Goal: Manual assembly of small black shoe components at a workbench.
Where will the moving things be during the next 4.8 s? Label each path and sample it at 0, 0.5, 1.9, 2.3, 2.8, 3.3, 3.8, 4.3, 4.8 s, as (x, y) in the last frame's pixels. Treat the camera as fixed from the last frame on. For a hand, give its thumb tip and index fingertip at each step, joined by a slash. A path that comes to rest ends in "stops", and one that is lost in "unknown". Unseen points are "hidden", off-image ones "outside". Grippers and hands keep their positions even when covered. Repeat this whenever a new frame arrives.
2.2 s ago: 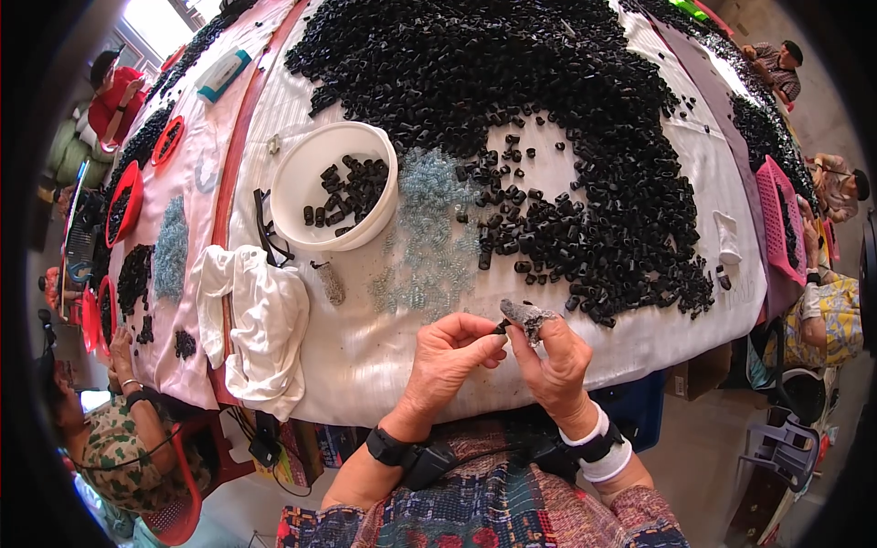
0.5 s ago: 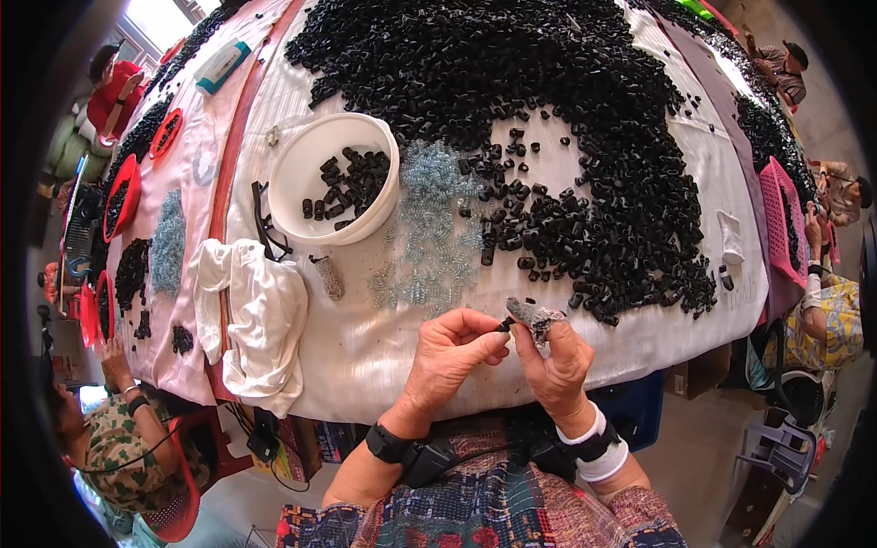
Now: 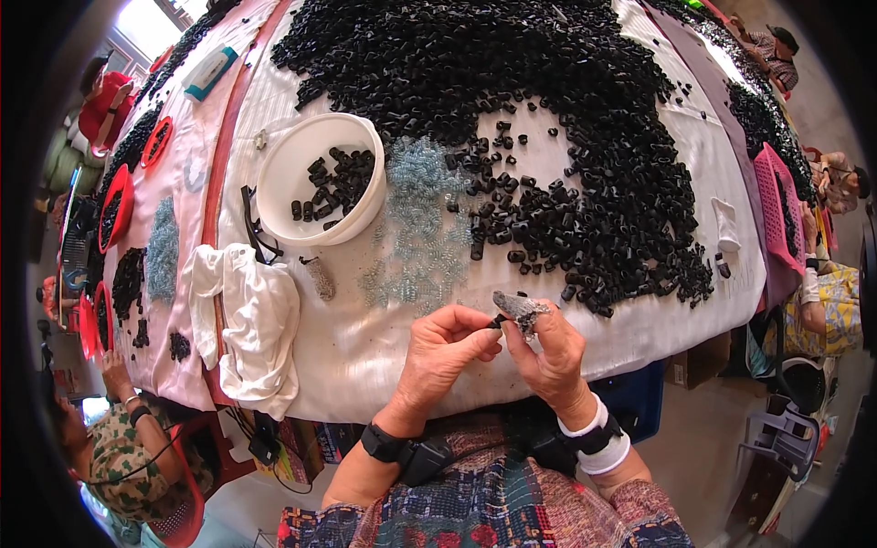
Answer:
right hand: (509, 325)/(517, 317) (509, 321)/(520, 318) (511, 321)/(520, 316) (512, 323)/(521, 317) (513, 326)/(518, 315) (515, 320)/(518, 304) (510, 319)/(518, 308) (515, 324)/(515, 315) (488, 337)/(496, 307)

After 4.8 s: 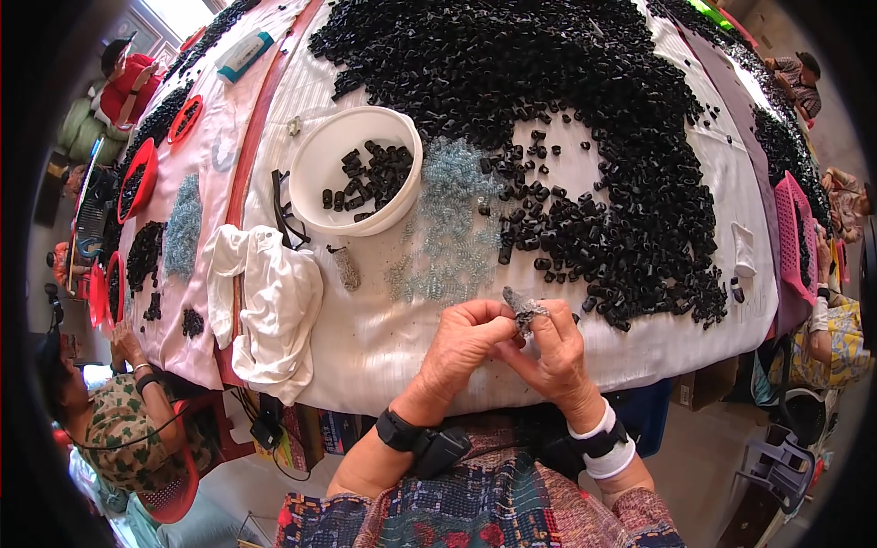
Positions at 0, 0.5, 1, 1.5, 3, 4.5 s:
left hand: (513, 321)/(516, 319) (512, 322)/(515, 321) (511, 329)/(513, 324) (510, 323)/(513, 321) (364, 196)/(372, 190) (478, 303)/(486, 296)
right hand: (507, 341)/(519, 311) (511, 336)/(530, 327) (509, 337)/(527, 327) (505, 337)/(531, 329) (551, 281)/(552, 261) (542, 290)/(548, 270)

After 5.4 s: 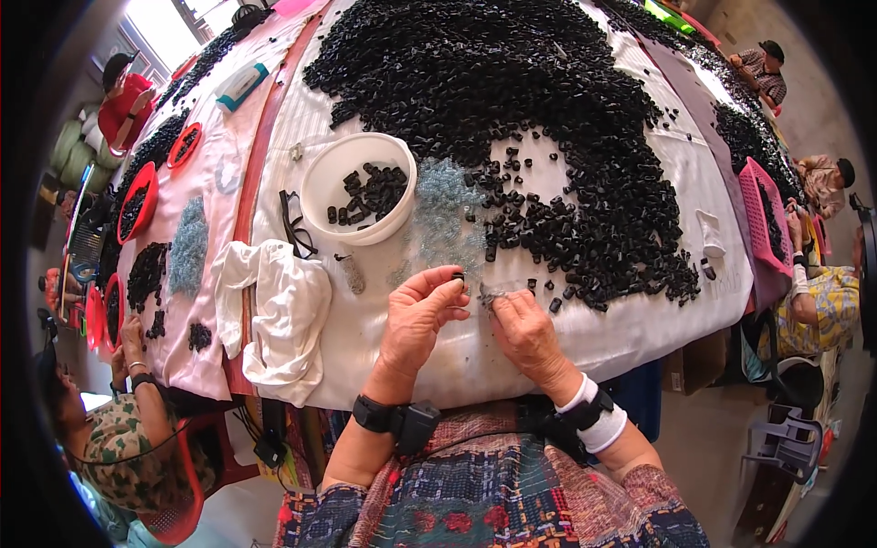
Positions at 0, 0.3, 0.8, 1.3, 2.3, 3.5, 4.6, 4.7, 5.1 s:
small black plastic component: (458, 277) (478, 296) (497, 305) (495, 305) (494, 298) (516, 308) (509, 311) stops
left hand: (453, 282)/(458, 271) (473, 303)/(473, 291) (496, 312)/(496, 301) (494, 310)/(495, 300) (489, 305)/(490, 296) (514, 314)/(515, 306) (505, 316)/(507, 311) (505, 314)/(507, 309) (498, 311)/(500, 309)
right hand: (501, 318)/(497, 305) (513, 301)/(514, 280) (507, 298)/(513, 286) (518, 304)/(517, 290) (550, 300)/(545, 284) (526, 302)/(529, 283) (523, 319)/(522, 305) (522, 318)/(520, 303) (499, 325)/(512, 300)

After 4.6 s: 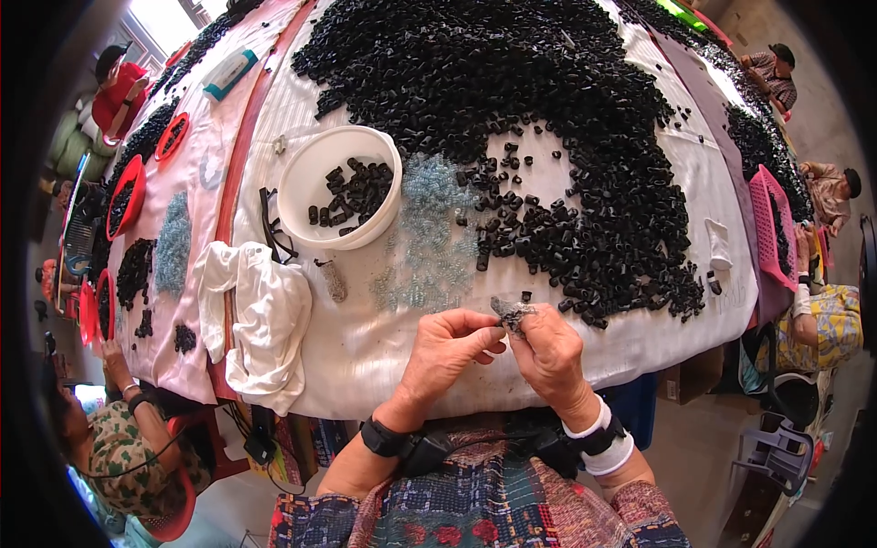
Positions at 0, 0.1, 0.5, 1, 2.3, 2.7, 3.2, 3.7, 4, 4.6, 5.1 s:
right hand: (516, 334)/(515, 321) (514, 333)/(513, 319) (490, 339)/(505, 315) (489, 343)/(503, 329) (496, 340)/(500, 323) (505, 325)/(505, 309) (502, 321)/(501, 311) (504, 321)/(506, 298) (500, 321)/(504, 303) (499, 324)/(504, 316) (483, 339)/(496, 314)

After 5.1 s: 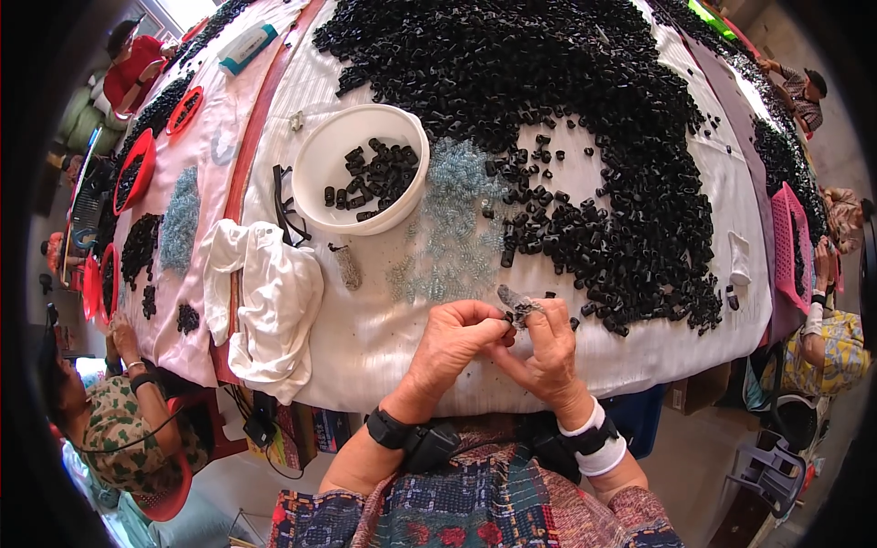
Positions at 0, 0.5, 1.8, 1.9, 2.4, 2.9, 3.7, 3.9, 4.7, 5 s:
right hand: (502, 336)/(518, 312) (504, 339)/(521, 326) (505, 343)/(521, 332) (505, 342)/(520, 332) (512, 340)/(520, 322) (519, 337)/(519, 315) (521, 336)/(521, 330) (523, 332)/(522, 325) stops

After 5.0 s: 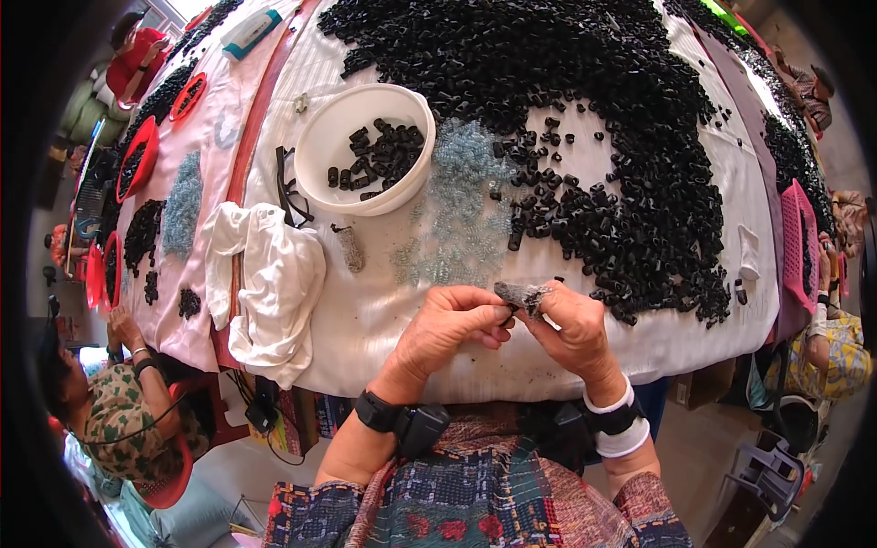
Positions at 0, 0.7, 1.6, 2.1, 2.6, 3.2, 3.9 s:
small black plastic component: (511, 311) (512, 309) (513, 317) (516, 317) (515, 302) (494, 294) (493, 296)
left hand: (502, 311)/(507, 308) (503, 302)/(505, 299) (504, 307)/(504, 310) (510, 314)/(510, 308) (501, 302)/(507, 292) (483, 298)/(489, 289) (482, 304)/(489, 288)
right hand: (529, 315)/(529, 305) (497, 323)/(512, 295) (507, 322)/(526, 308) (506, 324)/(523, 312) (524, 312)/(531, 283) (540, 297)/(542, 280) (525, 303)/(520, 289)

